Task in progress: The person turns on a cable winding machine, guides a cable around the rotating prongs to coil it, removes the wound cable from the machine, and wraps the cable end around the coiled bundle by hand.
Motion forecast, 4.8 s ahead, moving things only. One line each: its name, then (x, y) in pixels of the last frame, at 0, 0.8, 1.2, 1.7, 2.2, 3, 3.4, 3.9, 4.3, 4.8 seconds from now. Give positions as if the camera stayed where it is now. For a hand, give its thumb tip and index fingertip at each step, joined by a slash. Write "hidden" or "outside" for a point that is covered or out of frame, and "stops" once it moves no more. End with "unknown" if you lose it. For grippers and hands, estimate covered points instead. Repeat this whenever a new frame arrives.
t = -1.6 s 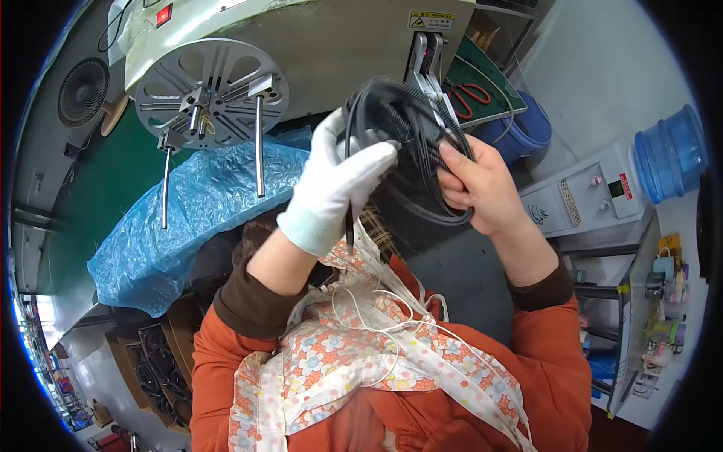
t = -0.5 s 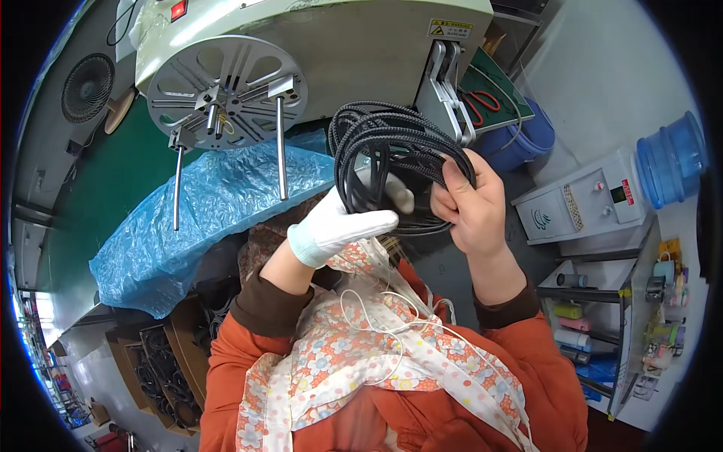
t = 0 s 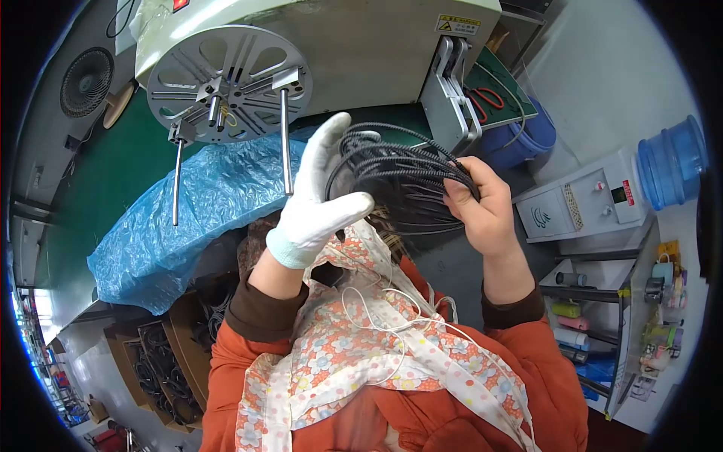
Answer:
coiled black braided cable: (400, 181) (407, 218) (392, 198) (377, 189) (373, 194) (325, 250) (307, 272) (272, 288) (268, 284) (265, 274)
left hand: (379, 204)/(357, 122) (391, 198)/(394, 179) (362, 181)/(357, 163) (362, 180)/(362, 164) (374, 195)/(367, 161) (304, 232)/(312, 222) (289, 258)/(294, 252) (259, 275)/(257, 267) (254, 272)/(254, 267) (255, 273)/(260, 265)
right hand: (447, 183)/(442, 175) (426, 181)/(420, 179) (419, 194)/(414, 188) (405, 196)/(400, 187) (396, 191)/(395, 188) (340, 246)/(344, 251) (318, 281)/(321, 278) (275, 290)/(276, 281) (268, 282)/(269, 275) (274, 272)/(271, 271)

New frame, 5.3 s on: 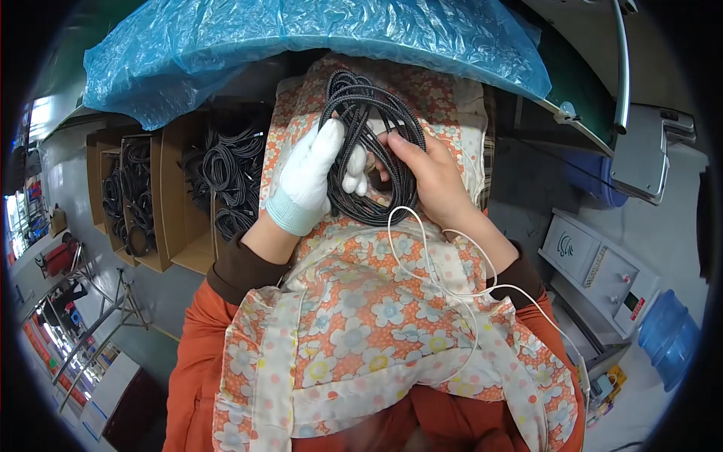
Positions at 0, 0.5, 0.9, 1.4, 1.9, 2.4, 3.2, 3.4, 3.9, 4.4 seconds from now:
coiled black braided cable: (372, 147) (379, 144) (380, 147) (386, 153) (402, 163) (406, 144) (406, 126) (409, 133) (407, 149) (415, 133)
left hand: (329, 127)/(362, 133) (347, 133)/(373, 131) (352, 131)/(374, 127) (372, 155)/(369, 127) (393, 170)/(385, 131) (398, 156)/(392, 121) (384, 92)/(405, 100) (385, 102)/(397, 104) (396, 127)/(402, 124) (395, 114)/(389, 139)
right hand: (389, 149)/(378, 145) (392, 149)/(390, 130) (390, 159)/(390, 145) (387, 171)/(389, 151) (395, 180)/(393, 157) (394, 174)/(392, 139) (430, 122)/(419, 115) (426, 147)/(418, 130) (410, 175)/(409, 150) (437, 136)/(429, 137)

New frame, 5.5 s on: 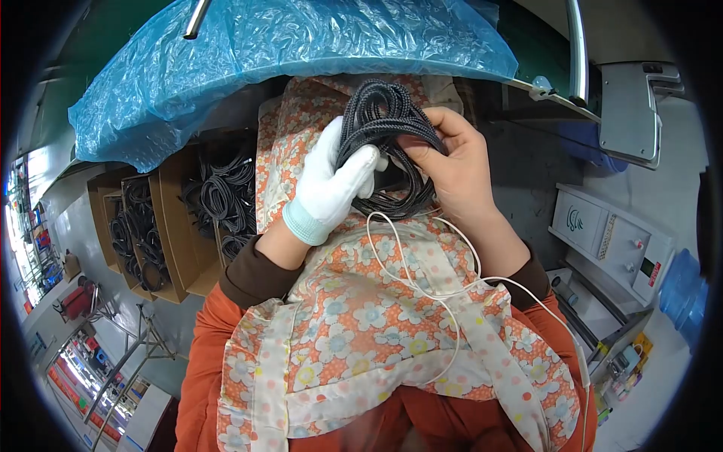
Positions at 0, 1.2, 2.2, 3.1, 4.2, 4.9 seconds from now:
coiled black braided cable: (389, 147) (388, 151) (388, 154) (398, 162) (390, 134) (405, 138)
left hand: (362, 139)/(375, 132) (353, 133)/(381, 135) (343, 124)/(386, 145) (376, 134)/(383, 137) (390, 125)/(389, 111) (432, 196)/(390, 100)
right hand: (402, 144)/(401, 125) (399, 126)/(393, 120) (410, 125)/(381, 117) (442, 124)/(411, 124) (389, 151)/(388, 103) (401, 142)/(399, 121)

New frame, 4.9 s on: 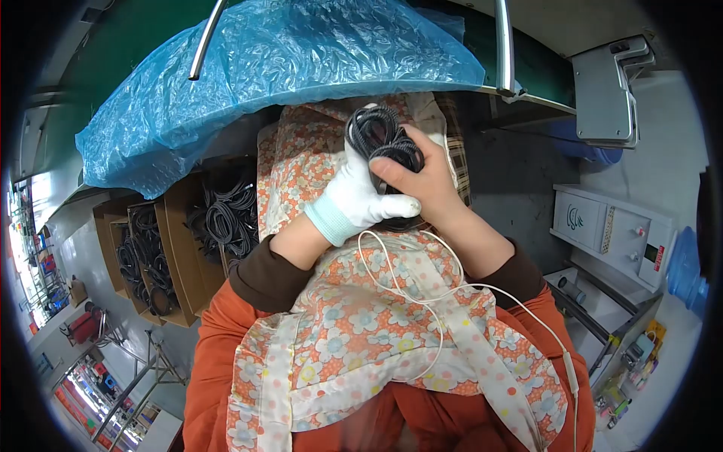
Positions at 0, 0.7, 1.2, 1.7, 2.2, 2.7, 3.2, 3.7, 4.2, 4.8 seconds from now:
coiled black braided cable: (384, 153) (380, 181) (384, 167) (384, 169) (386, 174) (390, 173) (397, 175) (399, 185) (394, 185) (389, 190)
left hand: (414, 203)/(370, 120) (371, 138)/(372, 109) (369, 149)/(373, 131) (370, 151)/(379, 138) (388, 180)/(388, 148) (394, 187)/(393, 155) (398, 198)/(394, 150) (395, 207)/(402, 151) (396, 199)/(396, 151) (397, 182)/(396, 162)
right hand: (379, 156)/(377, 138) (381, 156)/(373, 162) (395, 148)/(384, 154) (399, 159)/(383, 156) (408, 169)/(408, 144) (411, 168)/(408, 137) (425, 165)/(410, 137) (421, 156)/(409, 146) (420, 163)/(410, 159) (415, 158)/(402, 140)

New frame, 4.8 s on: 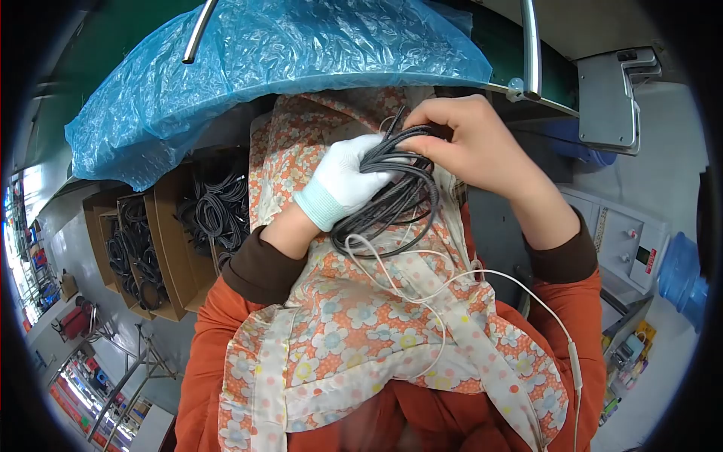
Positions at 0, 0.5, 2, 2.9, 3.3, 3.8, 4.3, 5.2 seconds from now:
coiled black braided cable: (390, 186) (379, 167) (624, 237) (634, 212) (636, 199) (648, 211) (633, 117) (633, 112)
left hand: (397, 178)/(397, 157) (370, 160)/(381, 142) (615, 204)/(618, 179) (634, 188)/(633, 156) (631, 165)/(622, 150) (645, 197)/(633, 175) (635, 67)/(630, 77) (632, 64)/(627, 73)
right hand: (418, 154)/(406, 135) (395, 180)/(389, 123) (641, 252)/(649, 244) (646, 209)/(642, 201) (655, 207)/(651, 188) (675, 183)/(675, 171) (653, 100)/(651, 103) (654, 99)/(653, 103)

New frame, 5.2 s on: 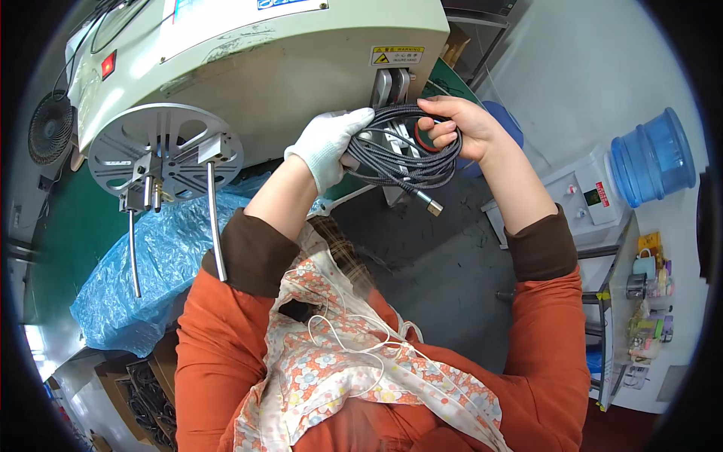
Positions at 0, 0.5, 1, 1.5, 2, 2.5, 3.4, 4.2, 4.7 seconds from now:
coiled black braided cable: (403, 147) (399, 252) (358, 261) (332, 259) (302, 262) (281, 267) (277, 274) (283, 269) (281, 266)
thin black twist tie: hidden hidden (409, 144) (388, 121) (353, 213) (287, 280) (275, 270) (288, 279) (294, 271)
left hand: (368, 113)/(374, 123) (368, 234)/(361, 243) (328, 247)/(326, 252) (299, 253)/(304, 253) (273, 260)/(278, 261) (268, 285)/(258, 272) (272, 299)/(276, 281) (276, 298)/(264, 276) (271, 285)/(262, 266)
right hand: (424, 106)/(428, 110) (437, 192)/(437, 187) (418, 150)/(418, 143) (392, 129)/(401, 133) (362, 220)/(357, 213) (295, 270)/(285, 266) (287, 264)/(281, 275) (296, 279)/(293, 289) (303, 277)/(299, 281)

